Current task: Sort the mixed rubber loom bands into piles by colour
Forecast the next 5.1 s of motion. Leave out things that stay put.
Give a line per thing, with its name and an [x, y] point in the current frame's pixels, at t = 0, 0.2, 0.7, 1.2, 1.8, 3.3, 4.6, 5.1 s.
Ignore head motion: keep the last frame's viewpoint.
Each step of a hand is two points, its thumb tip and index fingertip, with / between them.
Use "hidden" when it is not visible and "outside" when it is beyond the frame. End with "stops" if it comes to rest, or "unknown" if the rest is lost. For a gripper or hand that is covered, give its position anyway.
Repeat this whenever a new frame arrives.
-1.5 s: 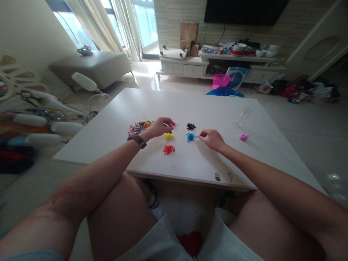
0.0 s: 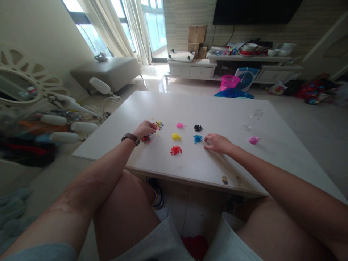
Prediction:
black loom band: hidden hidden hidden hidden hidden hidden [185, 135] [196, 131]
right hand: [205, 147]/[206, 144] [205, 147]/[206, 144] [205, 147]/[206, 144] [206, 147]/[206, 144] [206, 147]/[206, 144] [206, 146]/[206, 144] [199, 148]/[189, 141] [200, 139]/[195, 132]

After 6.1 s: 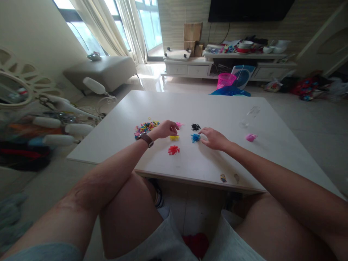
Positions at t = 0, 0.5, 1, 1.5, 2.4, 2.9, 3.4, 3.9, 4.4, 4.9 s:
left hand: [178, 137]/[178, 132] [176, 145]/[178, 141] [158, 131]/[157, 128] [160, 136]/[162, 133] [159, 124]/[159, 122] [148, 132]/[147, 130] [149, 133]/[149, 132] [150, 133]/[150, 132] [159, 129]/[156, 128] [180, 136]/[178, 135]
right hand: [201, 139]/[198, 135] [201, 147]/[196, 146] [203, 148]/[204, 151] [202, 148]/[205, 151] [203, 148]/[204, 151] [203, 148]/[205, 151] [203, 148]/[205, 151] [202, 148]/[204, 151] [202, 149]/[204, 152] [199, 147]/[192, 143]

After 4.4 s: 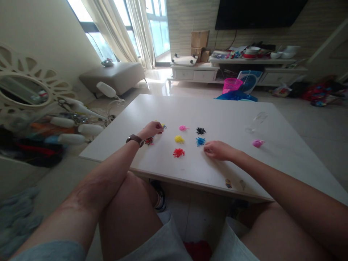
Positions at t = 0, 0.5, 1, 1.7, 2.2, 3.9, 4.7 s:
black loom band: hidden [185, 137] [193, 137] [203, 131] hidden hidden hidden
blue loom band: hidden hidden hidden [187, 136] [198, 140] [202, 140] hidden
left hand: [165, 132]/[162, 131] [185, 139]/[184, 138] [191, 138]/[193, 136] [187, 136]/[187, 136] [197, 141]/[196, 140] unknown
right hand: [207, 153]/[209, 156] [204, 151]/[197, 146] [201, 149]/[193, 140] [205, 138]/[201, 132] [202, 151]/[194, 144] [206, 149]/[200, 146] [206, 149]/[201, 148]

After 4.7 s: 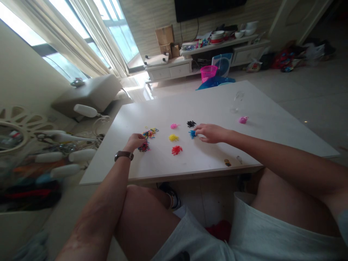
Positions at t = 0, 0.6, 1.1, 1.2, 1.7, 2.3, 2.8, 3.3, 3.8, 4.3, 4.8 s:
blue loom band: hidden hidden hidden hidden [175, 138] [184, 140] [194, 132] hidden hidden hidden hidden
left hand: [147, 142]/[145, 142] [148, 143]/[148, 141] [151, 139]/[149, 137] [152, 139]/[150, 137] [176, 141]/[173, 137] [184, 142]/[182, 138] [180, 140]/[179, 138] [183, 138]/[181, 137] [184, 138]/[184, 135] stops
right hand: [200, 139]/[196, 139] [201, 141]/[197, 141] [201, 141]/[198, 142] [201, 141]/[198, 142] [197, 148]/[188, 145] [195, 150]/[184, 145] [200, 139]/[194, 137] [195, 145]/[187, 141] [194, 146]/[184, 140] [194, 148]/[183, 142] [195, 143]/[186, 138]

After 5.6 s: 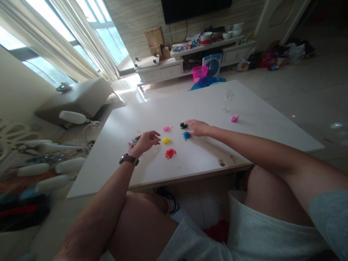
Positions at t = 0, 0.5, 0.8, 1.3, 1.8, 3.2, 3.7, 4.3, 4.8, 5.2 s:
left hand: [162, 140]/[160, 138] [146, 137]/[144, 136] [144, 143]/[142, 142] [141, 149]/[141, 145] [141, 148]/[142, 144] [143, 150]/[142, 146] [144, 150]/[143, 146] [143, 149]/[142, 146] [143, 142]/[141, 139] [142, 143]/[142, 142]
right hand: [188, 132]/[184, 125] [198, 145]/[194, 134] stops

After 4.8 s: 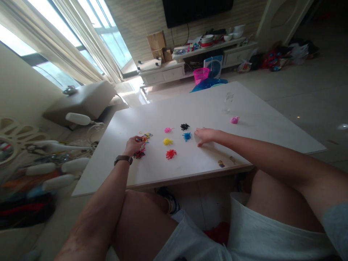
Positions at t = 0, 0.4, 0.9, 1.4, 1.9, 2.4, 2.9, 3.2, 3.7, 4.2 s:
black loom band: hidden hidden hidden hidden hidden hidden hidden hidden [166, 139] [178, 143]
left hand: [145, 143]/[143, 140] [144, 144]/[143, 143] [144, 144]/[144, 142] [145, 143]/[145, 144] [147, 142]/[146, 142] [149, 144]/[148, 144] [149, 146]/[148, 147] [150, 142]/[148, 143] [168, 141]/[165, 138] [178, 145]/[178, 141]
right hand: [198, 147]/[195, 137] [198, 147]/[196, 137] [198, 146]/[196, 137] [198, 146]/[196, 137] [198, 147]/[196, 137] [198, 147]/[196, 137] [198, 147]/[196, 137] [198, 147]/[196, 137] [192, 142]/[188, 140] [189, 152]/[178, 147]

